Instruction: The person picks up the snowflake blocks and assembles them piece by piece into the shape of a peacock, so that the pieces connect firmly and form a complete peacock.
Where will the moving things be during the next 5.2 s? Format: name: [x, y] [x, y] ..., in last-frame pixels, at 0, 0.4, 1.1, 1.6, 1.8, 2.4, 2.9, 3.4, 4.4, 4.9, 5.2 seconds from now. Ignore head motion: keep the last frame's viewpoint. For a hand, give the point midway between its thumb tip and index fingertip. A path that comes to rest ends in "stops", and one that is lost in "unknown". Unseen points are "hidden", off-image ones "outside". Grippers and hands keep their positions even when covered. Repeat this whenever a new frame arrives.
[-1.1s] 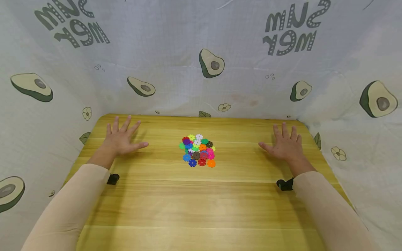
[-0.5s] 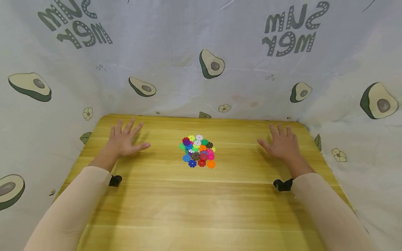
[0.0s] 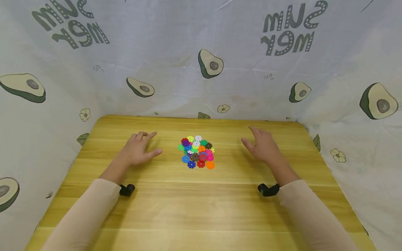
red snowflake block: [202, 158] [202, 158] [202, 157] [202, 156] [204, 156] [201, 152] [197, 154] [196, 151] [194, 147] stops
left hand: [165, 142] [180, 151] [201, 156] [203, 158] [202, 158] [200, 156] [197, 155] stops
right hand: [254, 133] [235, 141] [212, 155] [208, 157] [209, 156] [209, 154] [206, 156] [207, 154] stops

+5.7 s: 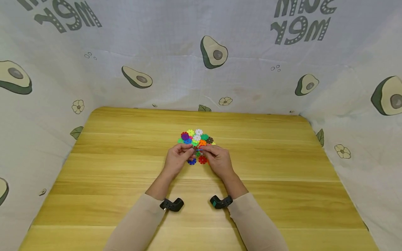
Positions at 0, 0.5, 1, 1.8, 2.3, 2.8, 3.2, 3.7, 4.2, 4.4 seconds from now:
blue snowflake block: [200, 149] [197, 143] [189, 142] stops
red snowflake block: [202, 149] [202, 149] [203, 149] [200, 147] [200, 148] [199, 147] [195, 142] stops
pink snowflake block: hidden [211, 149] [211, 149] hidden hidden hidden [209, 148] [211, 146] [201, 147] [200, 148]
left hand: [200, 149] [197, 146] [197, 148] [198, 148] [198, 149] [198, 148] [193, 146] [194, 143] stops
right hand: [208, 151] [212, 147] [211, 149] [208, 151] [208, 151] [210, 149] [219, 146] [217, 146] [210, 149] [209, 150]

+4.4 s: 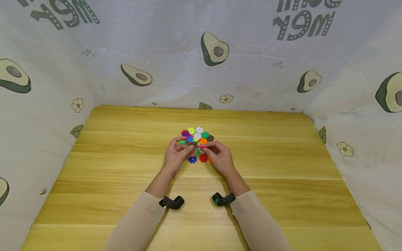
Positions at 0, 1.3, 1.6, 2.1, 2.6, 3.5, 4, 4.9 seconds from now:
pink snowflake block: [201, 146] [201, 146] [201, 145] [197, 139] [200, 141] [201, 142] [200, 142] [194, 141]
white snowflake block: hidden hidden hidden [204, 148] [205, 147] [201, 146] [200, 146] [195, 146]

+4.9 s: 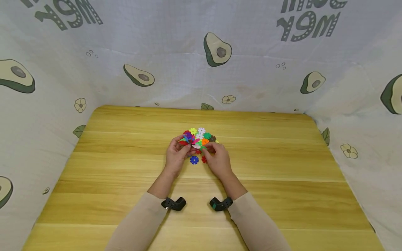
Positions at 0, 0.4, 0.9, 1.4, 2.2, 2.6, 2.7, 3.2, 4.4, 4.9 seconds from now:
brown snowflake block: [190, 144] [193, 146] [195, 148] stops
red snowflake block: [183, 143] [186, 144] [190, 145] [192, 146] [189, 144] [188, 143] [187, 143] [187, 146] stops
blue snowflake block: [187, 139] [190, 140] [193, 141] [196, 143] [199, 145] [193, 141] stops
red snowflake block: [193, 140] [196, 141] [200, 143] [202, 146] [203, 149] [200, 143] [196, 142] [196, 142] [198, 144] [199, 144]
pink snowflake block: [196, 142] [199, 145] [201, 148] [203, 150] [204, 153] [201, 147] [199, 146] [199, 144] [201, 147] [201, 147]
white snowflake block: [197, 146] [198, 149] [200, 152] [200, 155] [200, 156] [200, 151] [199, 149] [199, 148] [201, 151] [201, 151]
light green snowflake block: [201, 146] [212, 139] [210, 140] [208, 142] [207, 144] [204, 137] [200, 137] [198, 135] [201, 138] [202, 138]
left hand: [195, 141] [198, 142] [202, 143] stops
right hand: [211, 149] [221, 140] [220, 140] [218, 141] [216, 142] [222, 139] [219, 141] [212, 147] [219, 140] [218, 142]

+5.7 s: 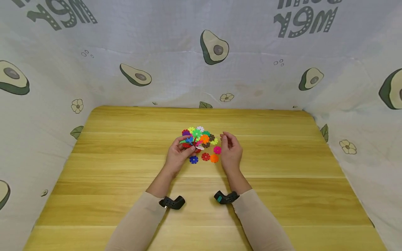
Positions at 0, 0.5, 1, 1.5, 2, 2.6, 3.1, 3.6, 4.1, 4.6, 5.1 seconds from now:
red snowflake block: [187, 146] [186, 146] [185, 148] [184, 147] [184, 148] [184, 149] [183, 147] [180, 140] [179, 138] [181, 137] [184, 137]
blue snowflake block: [190, 140] [189, 140] [187, 142] [186, 142] [186, 143] [186, 144] [184, 142] [181, 136] [185, 136] [188, 136] [190, 138]
pink snowflake block: [199, 144] [198, 143] [195, 142] [194, 141] [194, 142] [194, 143] [193, 139] [191, 137] [191, 143] [191, 146] [190, 148]
white snowflake block: [200, 147] [200, 147] [199, 145] [198, 144] [199, 145] [198, 146] [196, 143] [192, 141] [189, 147] [188, 150] [186, 151]
light green snowflake block: [197, 134] [195, 133] [190, 133] [189, 134] [190, 134] [189, 135] [186, 133] [186, 128] [194, 133] [196, 137] [197, 140]
orange snowflake block: [204, 139] [203, 138] [199, 136] [198, 136] [200, 136] [198, 137] [196, 133] [194, 131] [198, 142] [197, 147] [197, 151]
brown snowflake block: [211, 137] [211, 138] [211, 139] [206, 141] [206, 143] [206, 144] [203, 142] [199, 142] [193, 151] [192, 154] [190, 157]
red snowflake block: [205, 157] [205, 157] [205, 157] [205, 157] [205, 157] [205, 157] [205, 157] [206, 155] [206, 153] [207, 153] [212, 148]
left hand: [200, 143] [198, 143] [197, 144] [197, 143] [198, 144] [199, 144] [196, 142] [192, 137] [193, 138] stops
right hand: [229, 135] [216, 142] [217, 140] [215, 141] [214, 143] [213, 145] [213, 143] [211, 156] [212, 155] [212, 155] [214, 150]

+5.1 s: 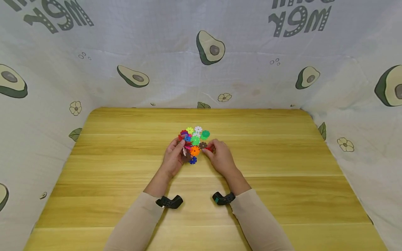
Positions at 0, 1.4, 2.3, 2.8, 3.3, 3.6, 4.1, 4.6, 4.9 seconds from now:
blue snowflake block: [188, 138] [195, 148] [192, 147] [192, 149] [197, 151] [200, 155] stops
pink snowflake block: [188, 149] [191, 158] [188, 157] [189, 157] [192, 158] hidden hidden hidden hidden
light green snowflake block: [195, 140] [201, 156] [197, 155] [198, 157] [200, 160] [202, 164] stops
orange snowflake block: [195, 151] [193, 165] [191, 163] [191, 165] [192, 166] [193, 169] stops
brown snowflake block: [188, 157] hidden [183, 164] [183, 165] hidden hidden hidden hidden hidden
red snowflake block: [210, 148] [200, 145] [197, 145] [198, 147] [202, 148] [206, 155] [207, 156] stops
yellow snowflake block: hidden hidden [214, 146] [214, 146] [212, 141] [206, 143] [203, 144] [201, 145] [200, 147]
left hand: [193, 139] [202, 150] [200, 146] [198, 145] [202, 149] [206, 153] stops
right hand: [212, 150] [210, 144] [228, 136] [220, 146] [221, 140] [216, 141] [213, 143] [212, 145] [211, 147]

